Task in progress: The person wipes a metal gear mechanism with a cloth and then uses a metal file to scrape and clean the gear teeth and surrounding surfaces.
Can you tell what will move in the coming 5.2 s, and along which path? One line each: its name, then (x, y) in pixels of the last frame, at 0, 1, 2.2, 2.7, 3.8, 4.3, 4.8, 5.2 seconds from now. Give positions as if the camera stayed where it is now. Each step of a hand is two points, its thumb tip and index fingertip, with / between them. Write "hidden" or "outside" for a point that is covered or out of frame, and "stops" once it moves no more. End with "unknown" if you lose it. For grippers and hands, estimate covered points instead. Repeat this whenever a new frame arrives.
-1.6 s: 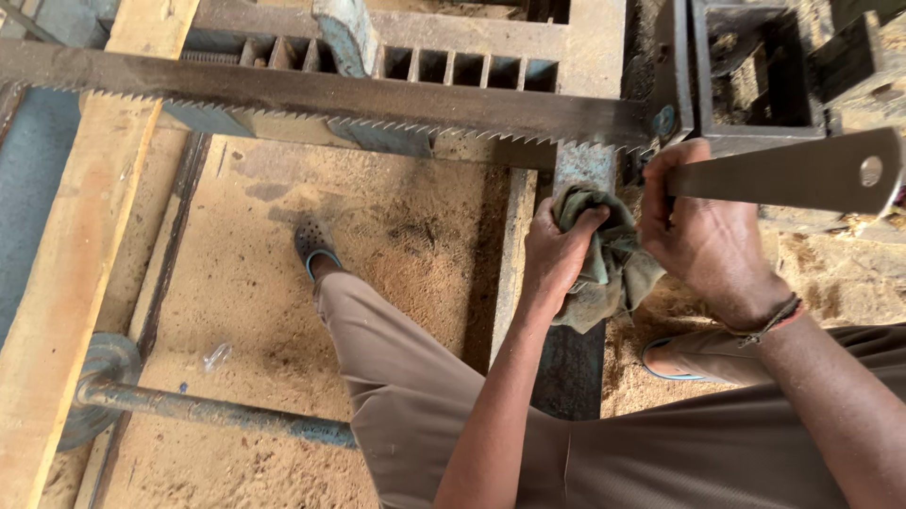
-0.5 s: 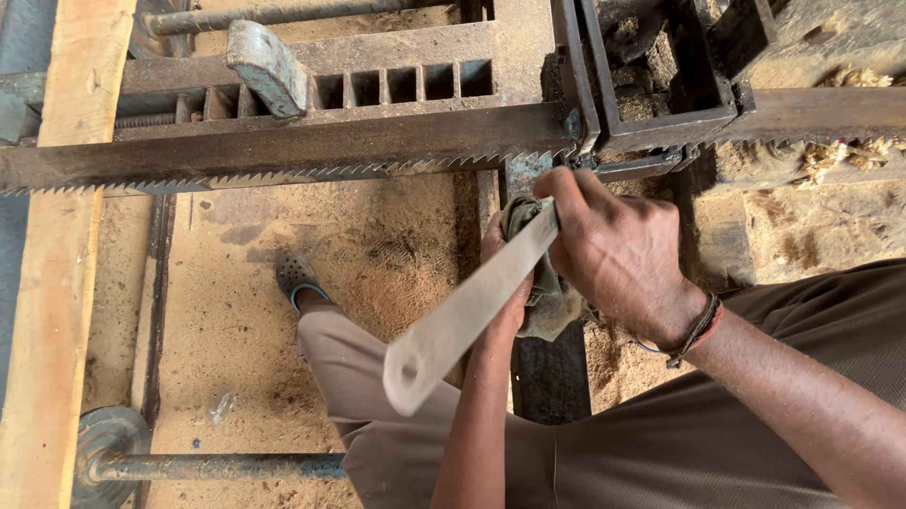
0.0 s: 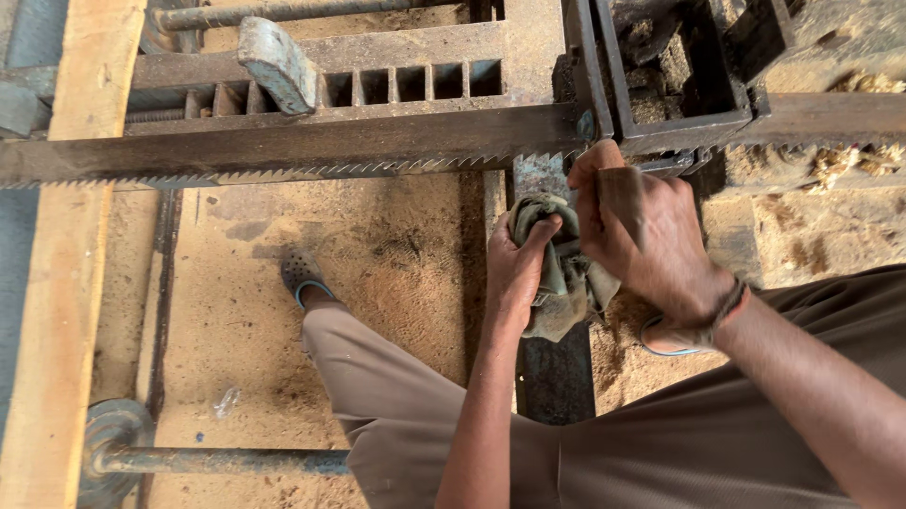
green cloth rag: (561, 269) (566, 272) (572, 259) (598, 250) (594, 254) stops
flat steel ruler: (617, 198) (722, 182) (789, 224) (856, 234) (834, 247) (818, 289) (841, 233) (828, 247)
left hand: (556, 223)/(541, 216) (555, 221)/(539, 215) (559, 208)/(544, 199) (568, 202)/(555, 192) (564, 201)/(551, 186) (569, 203)/(549, 189) (566, 205)/(546, 184) (566, 204)/(550, 190)
right hand: (593, 178)/(589, 175) (637, 178)/(645, 170) (735, 219)/(720, 193) (770, 210)/(763, 189) (744, 199)/(741, 183) (738, 207)/(736, 181) (756, 197)/(744, 188) (729, 206)/(718, 194)

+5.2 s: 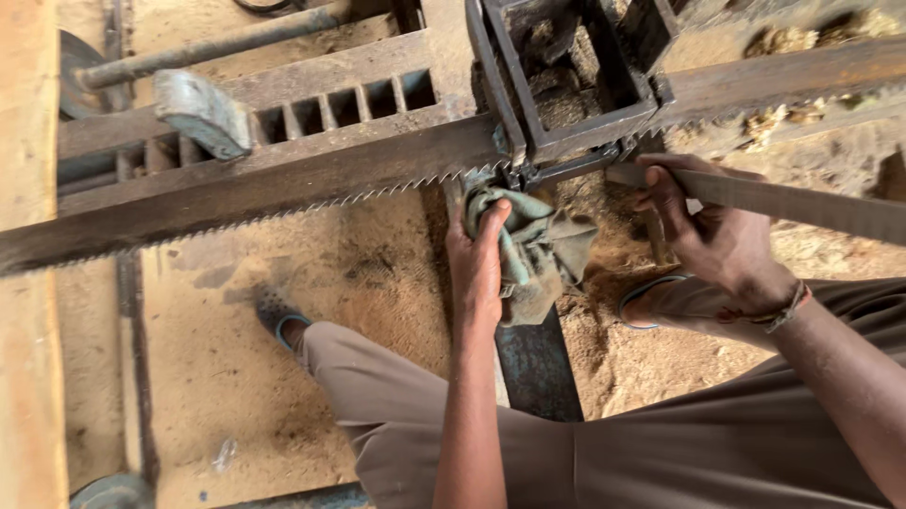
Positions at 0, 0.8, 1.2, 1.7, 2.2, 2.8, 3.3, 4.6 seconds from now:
green cloth rag: (537, 252) (544, 280) (513, 278) hidden hidden (602, 333) (602, 333) (565, 246)
flat steel ruler: (757, 198) (716, 288) (686, 310) (688, 308) (696, 313) (758, 275) (645, 248) (522, 354)
left hand: (504, 203)/(492, 189) (545, 246)/(517, 251) (591, 220)/(572, 204) (630, 211)/(634, 218) (642, 216)/(649, 210) (641, 220)/(658, 224) (513, 210)/(523, 215) (480, 233)/(499, 238)
right hand: (659, 175)/(648, 164) (643, 201)/(627, 193) (632, 204)/(620, 200) (632, 203)/(625, 192) (638, 212)/(636, 197) (702, 229)/(676, 230) (593, 277)/(578, 259) (620, 244)/(611, 241)

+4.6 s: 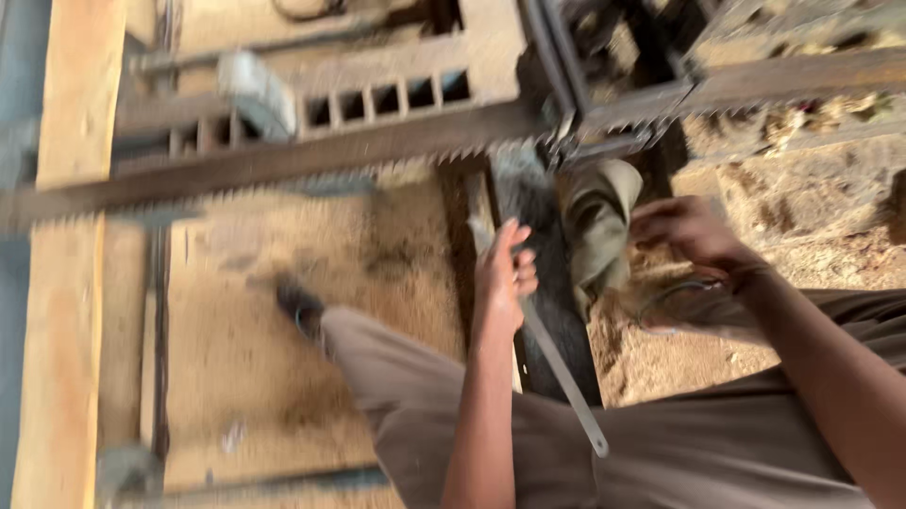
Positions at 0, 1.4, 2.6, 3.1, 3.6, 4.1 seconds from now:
green cloth rag: (600, 233) outside outside (174, 476) outside (250, 389)
flat steel ruler: (545, 344) outside outside (259, 496) (134, 396) (314, 286)
left hand: (511, 224)/(527, 231) outside/(178, 484) outside outside/(287, 508) (156, 444)/(191, 371) (297, 312)/(324, 296)
right hand: (644, 245)/(635, 242) (220, 418)/(263, 376) outside (178, 324)/(148, 323) (227, 395)/(208, 371) (296, 291)/(304, 245)

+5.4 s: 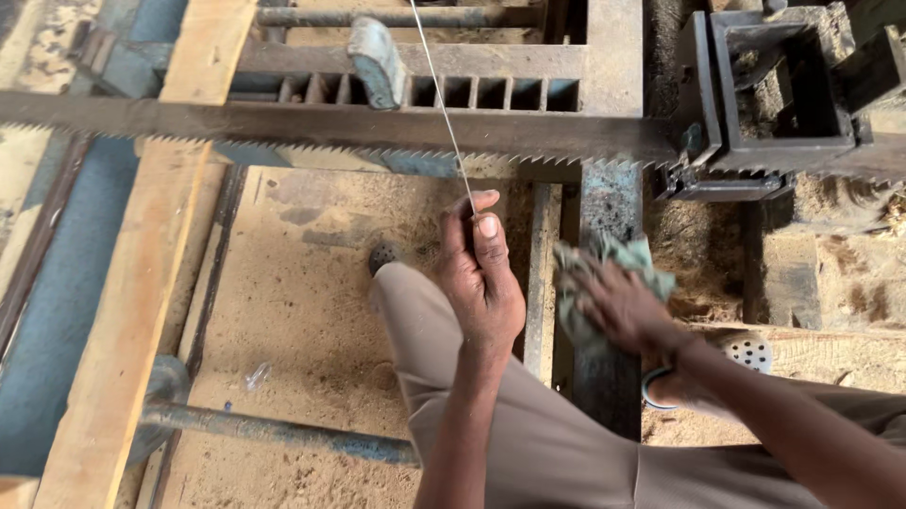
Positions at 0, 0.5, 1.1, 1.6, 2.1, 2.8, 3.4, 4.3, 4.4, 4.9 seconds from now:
green cloth rag: (609, 283) (614, 214) (623, 94) stops
flat steel ruler: (453, 141) (455, 167) (546, 181) (726, 198) outside outside outside outside outside outside
left hand: (487, 221)/(497, 201) (473, 226)/(483, 209) (554, 226)/(573, 220) (726, 180)/(713, 169) outside (769, 58)/(747, 50) (718, 45)/outside (718, 40)/(750, 5) (718, 40)/(752, 3) (733, 56)/(756, 46)
right hand: (581, 305)/(574, 264) (622, 195)/(623, 164) (608, 168)/(595, 147) (773, 271)/(790, 193) outside (833, 14)/(829, 5) (868, 17)/(861, 21) (826, 24)/outside (824, 40)/(824, 6) (812, 39)/(807, 20)

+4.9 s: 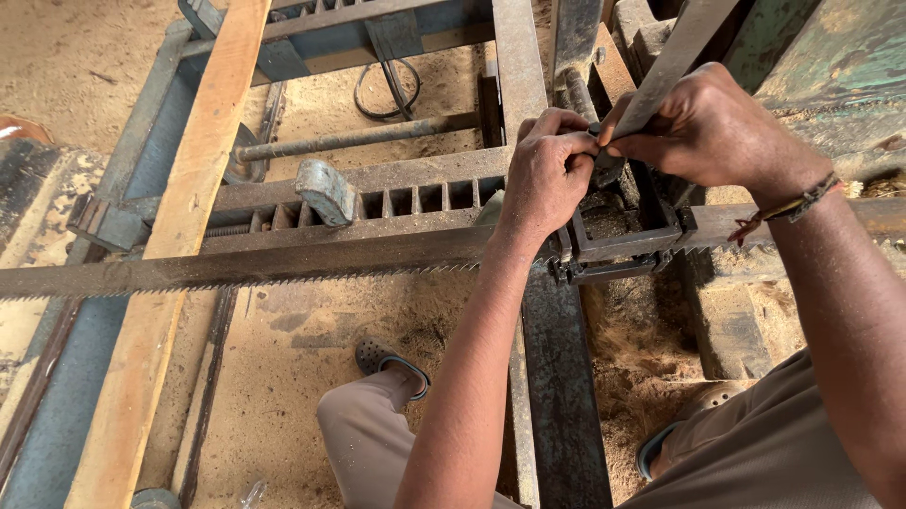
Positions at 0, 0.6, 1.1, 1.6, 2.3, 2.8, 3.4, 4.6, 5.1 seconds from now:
flat steel ruler: (668, 68) (670, 74) (665, 78) (654, 68) (627, 52) (631, 54) (587, 50) (630, 79) (652, 89)
left hand: (582, 159)/(596, 150) (581, 155)/(591, 150) (577, 152)/(590, 147) (571, 152)/(588, 134) (548, 154)/(560, 138) (546, 147)/(563, 137) (547, 151)/(561, 143) (548, 143)/(563, 135) (543, 145)/(559, 140)
right hand: (624, 144)/(616, 132) (622, 145)/(625, 137) (614, 153)/(620, 147) (612, 150)/(617, 144) (597, 123)/(594, 112) (596, 128)/(593, 119) (587, 132)/(587, 127) (599, 159)/(589, 140) (622, 112)/(634, 110)

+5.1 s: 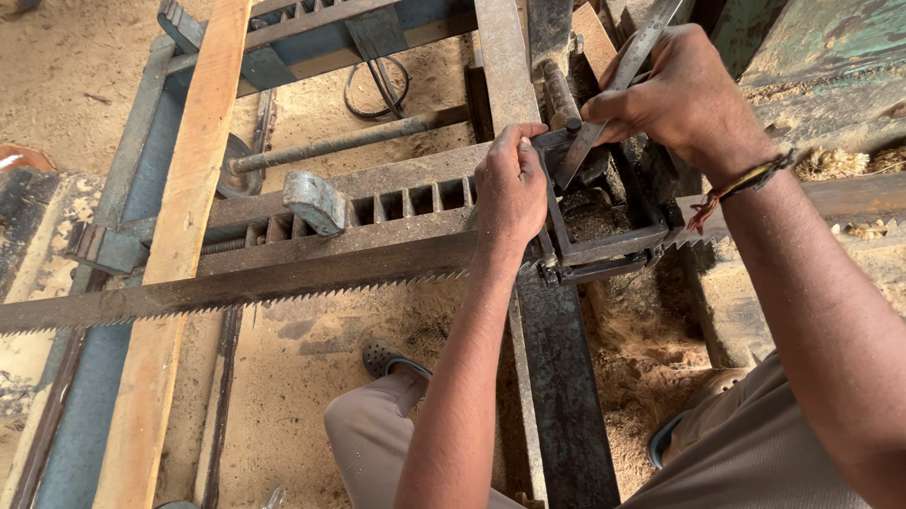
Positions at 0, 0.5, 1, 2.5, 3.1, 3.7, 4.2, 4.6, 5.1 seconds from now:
flat steel ruler: (623, 78) (658, 90) (688, 64) (668, 88) (682, 100) (642, 60) (637, 65) (624, 81) (635, 63)
left hand: (522, 143)/(538, 136) (518, 139)/(535, 128) (519, 140)/(536, 130) (519, 148)/(535, 139) (525, 142)/(541, 128) (531, 157)/(542, 134) (530, 144)/(542, 119) stops
right hand: (595, 104)/(607, 100) (648, 83)/(633, 105) (708, 37)/(699, 46) (657, 75)/(658, 77) (667, 58)/(665, 62) (598, 86)/(609, 108) (567, 132)/(584, 134) (585, 103)/(589, 125) (576, 102)/(580, 114)

